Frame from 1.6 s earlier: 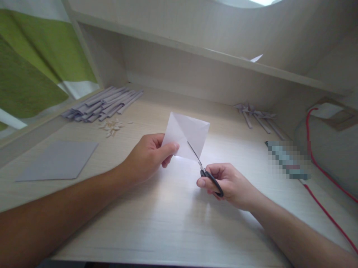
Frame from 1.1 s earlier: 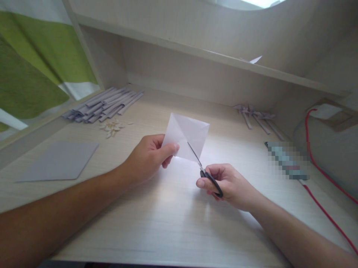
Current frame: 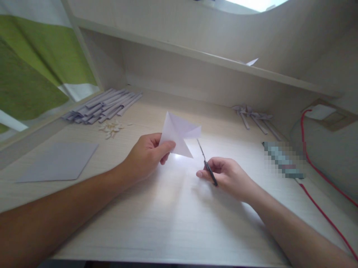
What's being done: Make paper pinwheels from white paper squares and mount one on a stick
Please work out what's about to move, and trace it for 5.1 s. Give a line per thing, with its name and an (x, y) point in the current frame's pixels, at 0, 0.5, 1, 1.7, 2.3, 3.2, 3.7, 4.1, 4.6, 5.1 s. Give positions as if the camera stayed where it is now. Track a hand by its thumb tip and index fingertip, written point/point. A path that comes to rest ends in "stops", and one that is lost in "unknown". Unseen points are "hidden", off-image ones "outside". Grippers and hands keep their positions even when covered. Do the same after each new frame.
white creased paper square: (179, 136) (179, 136) (192, 140) (201, 134) (225, 164) (213, 153) (214, 150) (204, 170) (200, 164) (192, 148)
black-handled scissors: (206, 163) (211, 157) (222, 157) (226, 175) stops
left hand: (176, 144)/(167, 158) (175, 143)/(166, 156) (187, 151)/(177, 163) (199, 148)/(190, 162) (206, 160)/(205, 145) (204, 169)/(204, 167) (203, 163)/(200, 161) (203, 164)/(197, 158) (206, 166)/(200, 164) (200, 151)/(199, 147)
right hand: (196, 175)/(208, 177) (203, 164)/(217, 164) (210, 158)/(220, 161) (220, 149)/(212, 147) (223, 154)/(221, 159) (217, 160)/(209, 156) (219, 153)/(215, 151) (211, 168)/(209, 165) (216, 164)/(214, 148) (214, 172)/(210, 158)

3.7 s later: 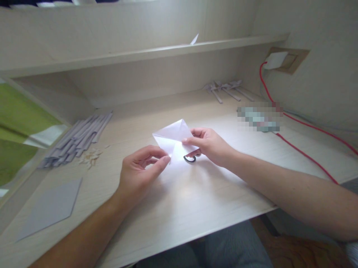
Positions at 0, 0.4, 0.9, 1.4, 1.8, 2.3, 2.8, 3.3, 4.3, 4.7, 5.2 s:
white creased paper square: (176, 141) (175, 161) (167, 158) (153, 148) (154, 149) (154, 150) (155, 151) (155, 151) (156, 151) (151, 147) (144, 145)
black-handled scissors: (189, 158) (189, 158) (189, 158) (189, 158) (189, 158) (189, 158) (189, 158) (189, 158) (189, 158) (186, 152) (186, 146)
left hand: (169, 156)/(167, 156) (171, 157)/(169, 153) (173, 158)/(171, 158) (160, 148)/(161, 144) (161, 149)/(162, 146) (163, 151)/(162, 145) (165, 152)/(162, 145) (166, 153)/(164, 148) (166, 149)/(163, 148) (157, 145)/(156, 142) (150, 142)/(150, 138)
right hand: (180, 142)/(181, 141) (179, 158)/(179, 155) (178, 153)/(175, 139) (179, 160)/(170, 151) (176, 163)/(172, 164) (178, 159)/(175, 156) (180, 158)/(178, 155) (180, 157)/(179, 152) (178, 154)/(181, 145) (188, 154)/(194, 152) (192, 151)/(195, 154)

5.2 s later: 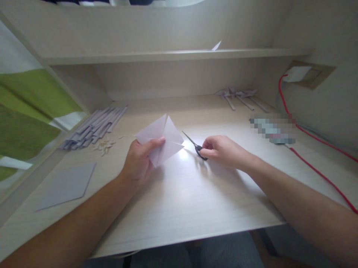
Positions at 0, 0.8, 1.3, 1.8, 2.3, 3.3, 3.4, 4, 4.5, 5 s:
white creased paper square: (161, 139) (148, 132) (149, 132) (150, 132) (149, 129) (149, 129) (152, 131) (149, 129) stops
left hand: (167, 138)/(166, 134) (156, 129)/(150, 127) (158, 129)/(153, 127) (159, 130)/(154, 129) (158, 128)/(150, 126) (158, 130)/(153, 132) stops
right hand: (202, 152)/(205, 156) (189, 160)/(195, 154) (189, 163)/(198, 159) (189, 165)/(199, 159) (189, 165)/(200, 159) (193, 160)/(202, 156) (197, 161)/(204, 156) (189, 160)/(198, 157) (190, 165)/(199, 159) (190, 165)/(200, 159)

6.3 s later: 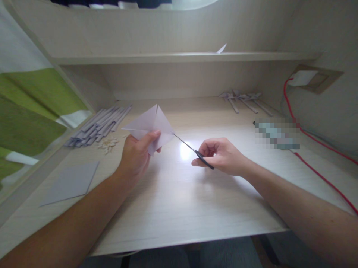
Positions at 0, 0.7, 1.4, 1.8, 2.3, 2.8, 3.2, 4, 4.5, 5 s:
white creased paper square: (153, 130) (153, 129) (173, 145) (178, 154) (175, 143) (171, 144) (172, 147) (173, 148) (174, 148) (171, 145)
black-handled scissors: (196, 153) (196, 152) (199, 155) (200, 161) stops
left hand: (164, 131)/(159, 132) (163, 130)/(158, 132) (175, 148)/(175, 150) (179, 151)/(177, 150) (180, 146)/(178, 143) (180, 147)/(178, 144) (181, 149)/(179, 147) (183, 150)/(180, 148) (185, 149)/(179, 148) (181, 145)/(176, 143)
right hand: (191, 166)/(202, 161) (192, 166)/(203, 160) (200, 152)/(204, 154) (193, 155)/(198, 160) (192, 153)/(194, 158) (196, 156)/(194, 150) (193, 161)/(190, 160) (193, 159)/(194, 156) (193, 157)/(198, 151) (198, 152)/(199, 149)

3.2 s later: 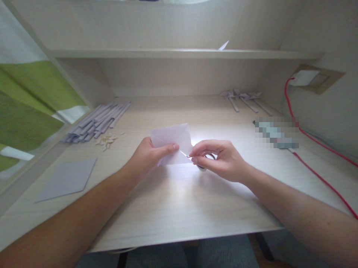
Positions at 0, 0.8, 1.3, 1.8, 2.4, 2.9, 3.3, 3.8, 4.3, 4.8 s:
white creased paper square: (172, 144) (172, 145) (173, 145) (170, 142) (165, 137) (164, 135) (153, 129) stops
black-handled scissors: (200, 159) (200, 159) (200, 159) (200, 159) (198, 154) (201, 153) (197, 148) stops
left hand: (181, 146)/(179, 144) (183, 147)/(179, 145) (185, 147)/(179, 145) (180, 143)/(176, 140) (173, 137)/(170, 130) (172, 135)/(168, 128) (164, 130)/(158, 127) stops
right hand: (193, 159)/(190, 158) (192, 156)/(194, 154) (193, 155)/(198, 149) (198, 150)/(199, 147) (205, 159)/(208, 161) (202, 158)/(209, 160) (192, 162)/(200, 158) (192, 164)/(201, 160) stops

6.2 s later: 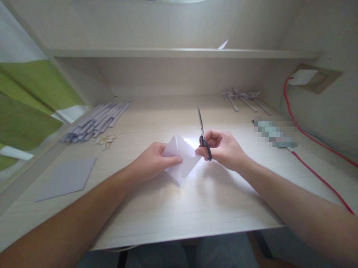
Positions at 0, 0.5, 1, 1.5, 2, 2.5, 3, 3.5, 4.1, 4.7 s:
white creased paper square: (181, 159) (180, 149) (182, 146) (174, 142) (165, 137) (171, 141) (173, 143) stops
black-handled scissors: (202, 137) (205, 137) (211, 133) (202, 137) (195, 158) (189, 166) stops
left hand: (184, 161)/(183, 163) (181, 145)/(178, 145) (184, 148)/(182, 145) (179, 142)/(176, 145) (168, 137)/(167, 134) (175, 141)/(174, 139) (178, 144)/(176, 142) (181, 145)/(177, 146) (181, 146)/(176, 148) (181, 146)/(175, 149)
right hand: (194, 155)/(203, 146) (193, 150)/(204, 144) (194, 146)/(207, 141) (191, 152)/(203, 146) (197, 165)/(202, 163) (196, 156)/(192, 152) (194, 157)/(190, 158) (193, 154)/(192, 154) (193, 154)/(194, 153) (193, 154)/(197, 151)

